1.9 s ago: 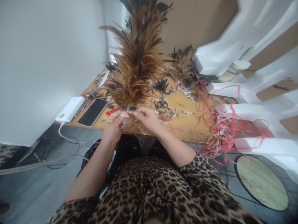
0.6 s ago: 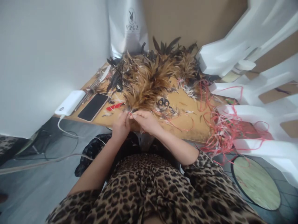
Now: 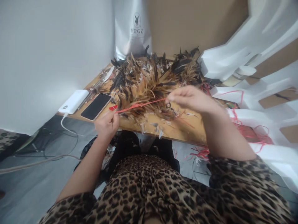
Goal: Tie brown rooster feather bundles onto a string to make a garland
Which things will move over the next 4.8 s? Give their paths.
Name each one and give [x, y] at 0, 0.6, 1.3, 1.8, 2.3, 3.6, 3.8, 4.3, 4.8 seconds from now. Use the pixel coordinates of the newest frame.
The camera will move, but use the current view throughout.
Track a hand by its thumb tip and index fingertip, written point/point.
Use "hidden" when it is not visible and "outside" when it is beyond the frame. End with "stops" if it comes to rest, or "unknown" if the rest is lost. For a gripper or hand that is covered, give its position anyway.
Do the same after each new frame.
brown and black feather garland: [156, 86] [177, 70] [134, 59] [132, 67] [145, 76] [154, 71] [158, 66] [142, 64] [145, 63]
red binding string: [147, 104] [145, 109] [144, 116] [161, 117] [161, 117] [165, 117] [166, 118] [169, 120] [168, 120]
left hand: [118, 116]/[116, 123] [112, 120]/[108, 126] [128, 111]/[126, 116] [129, 112]/[128, 117] [132, 113]/[132, 114] [135, 115]/[134, 109] [140, 118]/[137, 110] [143, 117]/[143, 115] [136, 114]/[138, 114]

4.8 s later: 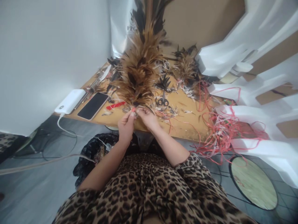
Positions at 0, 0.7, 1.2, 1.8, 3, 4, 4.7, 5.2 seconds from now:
brown and black feather garland: [141, 61] [143, 57] [148, 52] [140, 58] [139, 60] [138, 60] [139, 58] [142, 61]
red binding string: [165, 118] [167, 118] [151, 103] [161, 113] stops
small brown feather bundle: hidden hidden [194, 90] [192, 91] [167, 88] [162, 95] [167, 87] [149, 92]
left hand: [134, 113]/[136, 113] [139, 110]/[139, 110] [140, 101]/[140, 104] [138, 102]/[137, 104] [137, 102]/[138, 106] stops
right hand: [136, 110]/[136, 113] [136, 105]/[140, 111] [153, 97]/[153, 102] [195, 100]/[193, 100] [170, 87]/[172, 85] [168, 97]/[165, 96] [166, 94]/[167, 95] [146, 98]/[148, 98]

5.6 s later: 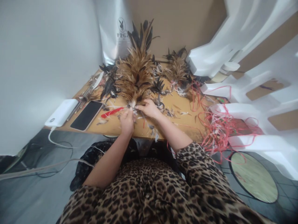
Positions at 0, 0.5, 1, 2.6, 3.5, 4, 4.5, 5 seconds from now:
brown and black feather garland: [135, 68] [136, 66] [135, 64] [169, 82] [123, 48] [139, 54] [131, 58] [140, 56]
red binding string: [168, 143] [168, 143] hidden [141, 118] [164, 110] [134, 113] [164, 126] [166, 126]
left hand: [132, 107]/[135, 113] [135, 108]/[136, 110] [135, 108]/[135, 109] [130, 116]/[132, 109] [106, 110]/[105, 114] [127, 110]/[123, 110] [123, 111]/[121, 109] [126, 113]/[126, 106]
right hand: [135, 107]/[137, 107] [134, 105]/[136, 105] [136, 106]/[136, 108] [127, 103]/[127, 104] [179, 107]/[181, 106] [124, 111]/[125, 114] [126, 113]/[126, 116] [127, 110]/[126, 114]

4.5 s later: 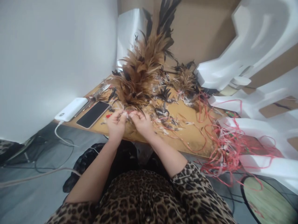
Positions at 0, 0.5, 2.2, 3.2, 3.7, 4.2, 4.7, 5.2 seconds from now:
brown and black feather garland: [142, 64] [150, 63] [142, 61] [131, 70] [130, 72] [133, 73] [134, 73] [136, 69]
red binding string: [168, 132] [169, 132] [166, 129] [149, 127] [149, 127] [149, 127] [149, 127] [136, 114]
small brown feather bundle: [162, 113] [162, 113] [162, 113] [161, 110] [145, 103] [136, 108] [135, 108] hidden
right hand: [130, 114]/[130, 117] [132, 112]/[130, 116] [133, 113]/[134, 115] [163, 111]/[164, 112] [144, 106]/[147, 103] [133, 111]/[135, 109] [133, 110]/[135, 109] [135, 116]/[134, 121]

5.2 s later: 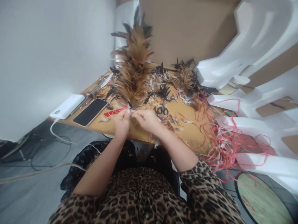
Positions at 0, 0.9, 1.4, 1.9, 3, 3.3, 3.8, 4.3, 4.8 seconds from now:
brown and black feather garland: [136, 65] [188, 94] [163, 115] [119, 31] [142, 59] [139, 61] [141, 46] [152, 50] [140, 49]
red binding string: [135, 113] [142, 115] [179, 106] hidden [163, 123] [164, 124] [165, 119] [167, 120] [168, 119]
left hand: [130, 111]/[132, 114] [140, 124]/[142, 118] [120, 129]/[122, 124] [107, 103]/[106, 106] [128, 108]/[127, 109] [127, 108]/[127, 105] [128, 110]/[131, 104] [134, 110]/[131, 108] [135, 107]/[135, 110]
right hand: [134, 115]/[133, 120] [139, 108]/[140, 108] [183, 95]/[183, 97] unknown

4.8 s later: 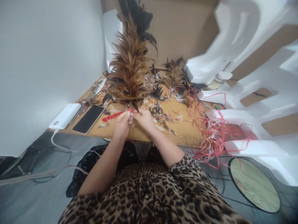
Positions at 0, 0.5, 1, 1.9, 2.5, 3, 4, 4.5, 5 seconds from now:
brown and black feather garland: [130, 59] [118, 67] [121, 70] [120, 76] [121, 76] [121, 76] [126, 71] [130, 70] [129, 70]
red binding string: [162, 119] [152, 118] [152, 118] [152, 118] [152, 118] [152, 118] hidden hidden hidden
small brown feather bundle: [179, 96] [179, 96] [179, 96] [172, 100] [177, 96] [173, 98] [131, 112] stops
left hand: [131, 111]/[132, 113] [127, 111]/[125, 113] [128, 113]/[127, 114] [127, 115]/[126, 115] [127, 116]/[127, 115] [128, 114]/[126, 115] [130, 114]/[130, 115] stops
right hand: [129, 113]/[131, 116] [169, 104]/[168, 105] [185, 101]/[184, 101] [170, 106]/[173, 105] [177, 99]/[178, 99] [171, 98]/[172, 99] [126, 112]/[133, 114] stops

